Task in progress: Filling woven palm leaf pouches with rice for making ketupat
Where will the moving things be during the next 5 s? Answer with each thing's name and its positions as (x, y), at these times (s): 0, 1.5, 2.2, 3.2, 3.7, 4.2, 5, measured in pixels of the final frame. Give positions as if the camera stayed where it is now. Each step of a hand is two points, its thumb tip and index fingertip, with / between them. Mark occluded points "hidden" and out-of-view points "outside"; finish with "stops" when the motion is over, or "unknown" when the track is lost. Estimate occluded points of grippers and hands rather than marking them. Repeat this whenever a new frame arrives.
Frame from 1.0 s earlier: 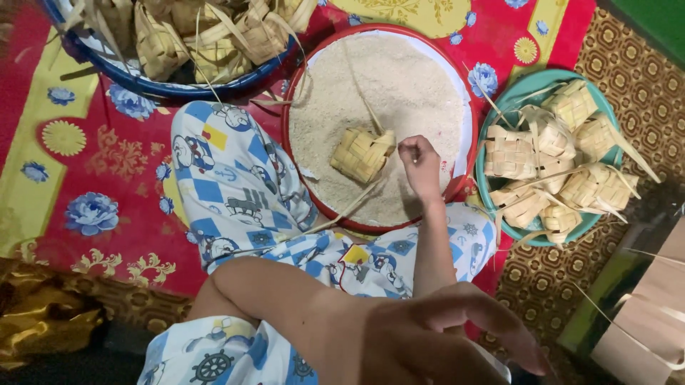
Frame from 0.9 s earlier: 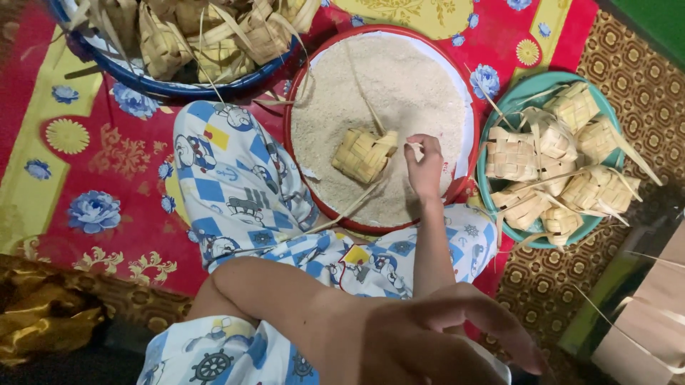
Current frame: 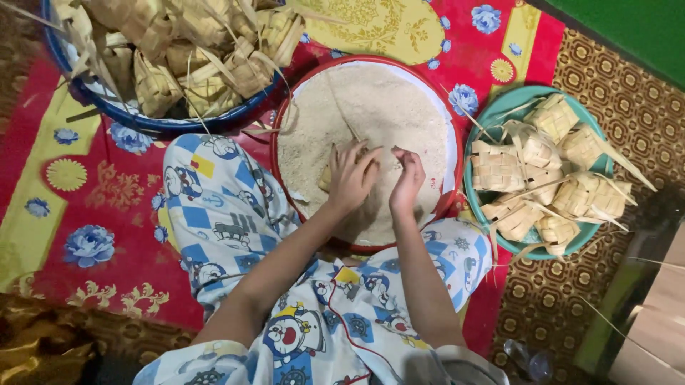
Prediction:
left hand: (378, 163)/(380, 146) (378, 175)/(382, 154) stops
right hand: (407, 154)/(395, 151) (404, 149)/(394, 146) (415, 144)/(404, 143) (426, 147)/(409, 149) (416, 150)/(406, 156) (412, 143)/(394, 153) (420, 145)/(410, 152)

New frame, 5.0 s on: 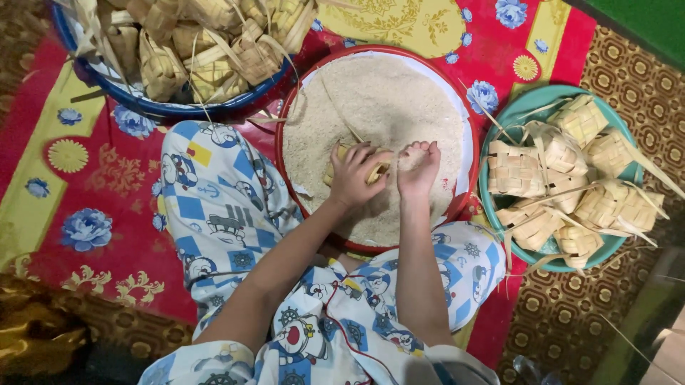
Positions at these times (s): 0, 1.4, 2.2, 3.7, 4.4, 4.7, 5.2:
left hand: (385, 174)/(390, 152) (387, 174)/(391, 152) (384, 174)/(385, 154) (386, 175)/(390, 155) (385, 175)/(389, 153) (395, 182)/(396, 145) (351, 127)/(382, 108)
right hand: (434, 143)/(423, 150) (418, 143)/(407, 143) (409, 146)/(401, 146) (434, 161)/(430, 157) (426, 146)/(409, 156) (420, 153)/(411, 151) (411, 169)/(406, 163)

